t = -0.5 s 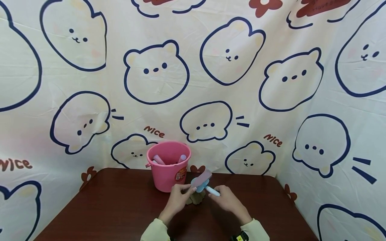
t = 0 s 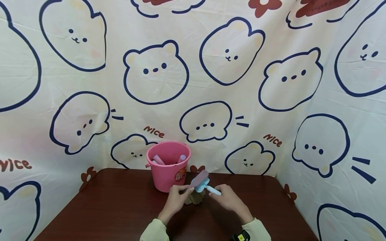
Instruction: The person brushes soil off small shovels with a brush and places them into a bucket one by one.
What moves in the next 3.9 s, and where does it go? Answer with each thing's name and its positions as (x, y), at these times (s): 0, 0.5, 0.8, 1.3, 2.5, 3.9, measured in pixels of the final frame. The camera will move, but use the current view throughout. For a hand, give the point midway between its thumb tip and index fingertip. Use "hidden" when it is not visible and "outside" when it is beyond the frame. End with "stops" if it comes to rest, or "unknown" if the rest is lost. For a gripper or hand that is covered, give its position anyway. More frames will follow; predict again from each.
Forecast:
mauve cleaning brush: (198, 180) (190, 178) (188, 178) (197, 177) stops
left hand: (190, 187) (183, 186) (181, 186) (189, 185) stops

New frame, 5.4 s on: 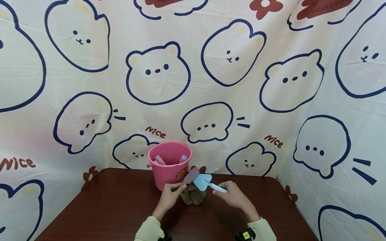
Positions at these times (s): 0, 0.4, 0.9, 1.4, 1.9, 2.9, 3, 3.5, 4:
mauve cleaning brush: (189, 177) (188, 177) (187, 177) (178, 180) (171, 189) (171, 203) stops
small light blue shovel: (207, 183) (208, 181) (211, 175) (206, 159) (194, 149) (182, 154) (182, 154) (183, 155) hidden
left hand: (182, 185) (180, 185) (180, 185) (170, 187) (161, 195) (161, 208) stops
right hand: (212, 195) (213, 193) (214, 187) (209, 170) (195, 156) (180, 155) (179, 155) stops

